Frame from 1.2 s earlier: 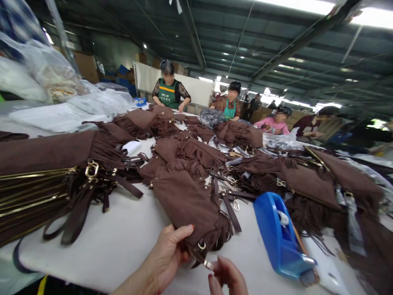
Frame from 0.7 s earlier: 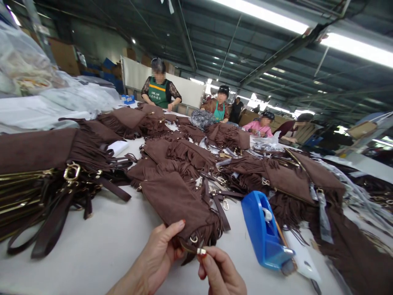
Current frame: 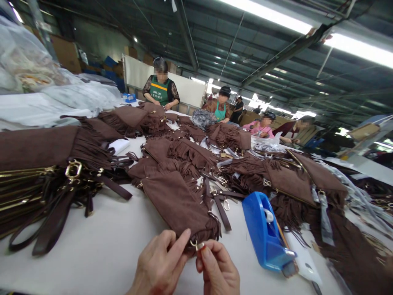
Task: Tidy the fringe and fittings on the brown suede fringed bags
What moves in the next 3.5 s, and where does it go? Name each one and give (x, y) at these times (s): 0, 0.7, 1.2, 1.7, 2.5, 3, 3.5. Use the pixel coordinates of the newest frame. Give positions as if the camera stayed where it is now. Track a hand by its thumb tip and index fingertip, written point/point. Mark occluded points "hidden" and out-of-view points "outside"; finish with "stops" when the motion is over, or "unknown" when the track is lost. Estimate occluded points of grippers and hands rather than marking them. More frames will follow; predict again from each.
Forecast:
brown suede fringed bag: (178, 205) (169, 205) stops
brown wrist strap with gold clasp: (200, 247) (188, 224) (183, 228) (184, 225) (183, 225) (185, 230) (185, 232)
left hand: (184, 250)/(191, 233) (186, 232)/(193, 229) (182, 231)/(187, 239) (179, 231)/(184, 236) (183, 226)/(183, 236) (180, 233)/(186, 238) (184, 234)/(189, 239)
right hand: (205, 248)/(201, 248) (197, 235)/(194, 222) (194, 233)/(187, 225) (191, 233)/(183, 232) (190, 234)/(184, 239) (185, 239)/(181, 245) (192, 236)/(188, 244)

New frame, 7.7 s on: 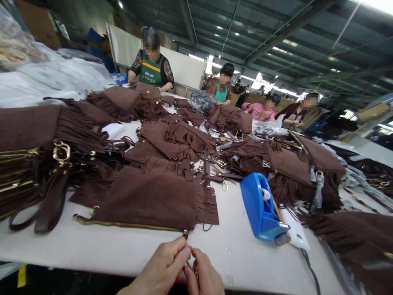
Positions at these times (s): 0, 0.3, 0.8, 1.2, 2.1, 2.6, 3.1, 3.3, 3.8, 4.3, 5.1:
brown suede fringed bag: (149, 199) (147, 199) (147, 198) (148, 197) (141, 193) (143, 198) (138, 199) (139, 199) (138, 203) (137, 206) (134, 204)
brown wrist strap with gold clasp: (194, 266) (192, 265) (207, 247) (213, 236) (216, 242) (197, 236) (178, 220) (177, 223) (177, 262) (168, 254) (149, 237)
left hand: (192, 244)/(185, 261) (192, 247)/(185, 268) (183, 239)/(181, 235) (194, 223)/(199, 218) (170, 224)/(179, 225) (172, 223)/(174, 225) (171, 224)/(172, 231) (171, 223)/(172, 231) (159, 259)/(167, 232) (184, 253)/(191, 241) (196, 216)/(205, 219)
right hand: (189, 267)/(189, 251) (192, 273)/(191, 254) (205, 258)/(202, 247) (211, 242)/(205, 240) (210, 246)/(207, 239) (194, 239)/(189, 232) (179, 225)/(176, 225) (179, 227)/(176, 228) (186, 258)/(182, 263) (203, 223)/(204, 230) (203, 219)/(204, 216)

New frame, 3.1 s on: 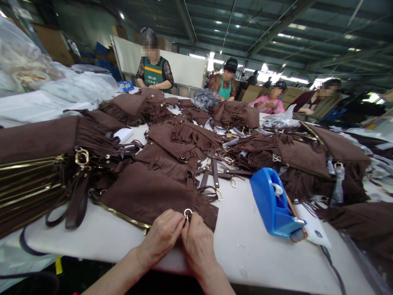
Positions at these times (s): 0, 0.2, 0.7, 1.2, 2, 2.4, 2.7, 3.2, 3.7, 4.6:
brown suede fringed bag: (150, 197) (151, 197) (150, 201) (150, 203) (147, 202) (144, 199) (139, 201) (135, 192) (138, 178) (132, 195)
brown wrist strap with gold clasp: (188, 216) (188, 218) (189, 255) (187, 253) (183, 248) stops
left hand: (183, 220)/(184, 227) (182, 219)/(183, 227) (173, 253)/(179, 228) (196, 248)/(203, 236) (206, 212)/(215, 215) (195, 189)/(197, 189) (184, 186)/(186, 186) (185, 172)/(187, 173) (160, 139)/(162, 142) (174, 162)/(173, 164)
right hand: (190, 222)/(187, 222) (190, 224)/(187, 224) (199, 252)/(195, 258) (213, 220)/(215, 226) (213, 215)/(214, 213) (198, 197)/(203, 189) (188, 199)/(191, 192) (192, 177)/(192, 181) (189, 141)/(196, 150) (177, 157)/(186, 167)

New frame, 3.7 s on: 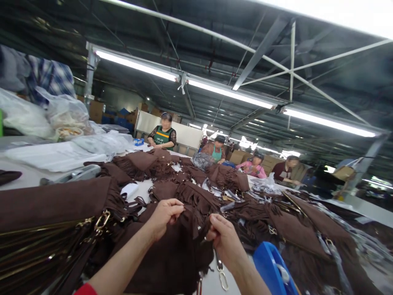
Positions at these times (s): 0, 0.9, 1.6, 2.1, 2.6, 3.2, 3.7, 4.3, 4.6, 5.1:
brown suede fringed bag: (163, 250) (154, 271) (152, 271) (152, 271) (152, 270) (157, 278) (155, 279) (156, 279) (154, 281) (153, 281)
left hand: (185, 210)/(184, 211) (192, 233)/(192, 235) (190, 230)/(188, 231) (199, 241)/(199, 248) (194, 235)/(189, 242) (205, 260)/(207, 265) (199, 252)/(198, 259) (211, 280)/(213, 289) (208, 276)/(209, 283) (197, 258)/(200, 266)
right hand: (210, 216)/(212, 223) (200, 230)/(203, 239) (202, 232)/(203, 238) (202, 235)/(205, 247) (212, 248)/(212, 252) (208, 252)/(209, 261) (208, 270)/(209, 283) (215, 266)/(214, 274) (212, 273)/(213, 275) outside

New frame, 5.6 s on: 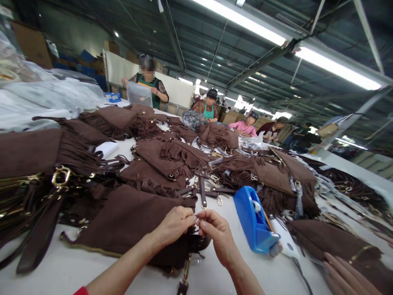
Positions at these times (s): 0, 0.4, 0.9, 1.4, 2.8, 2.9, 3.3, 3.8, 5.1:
left hand: (195, 218)/(193, 229) (187, 212)/(190, 209) (199, 229)/(198, 236) (199, 219)/(198, 223) (193, 214)/(189, 223) (191, 213)/(188, 223) (193, 214)/(189, 222) (199, 239)/(198, 236) (204, 238)/(200, 243)
right hand: (199, 224)/(198, 220) (204, 222)/(205, 216) (211, 222)/(212, 214) (204, 231)/(205, 223) (201, 239)/(200, 226) (205, 234)/(204, 224) (195, 241)/(196, 245) (206, 239)/(206, 231) (206, 237)/(206, 236)

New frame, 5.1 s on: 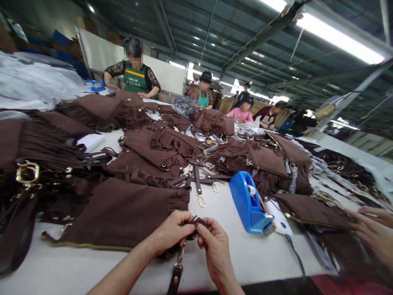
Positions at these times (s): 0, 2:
brown suede fringed bag: (123, 217) (131, 206)
right hand: (198, 224)/(200, 223) (191, 205)/(188, 205)

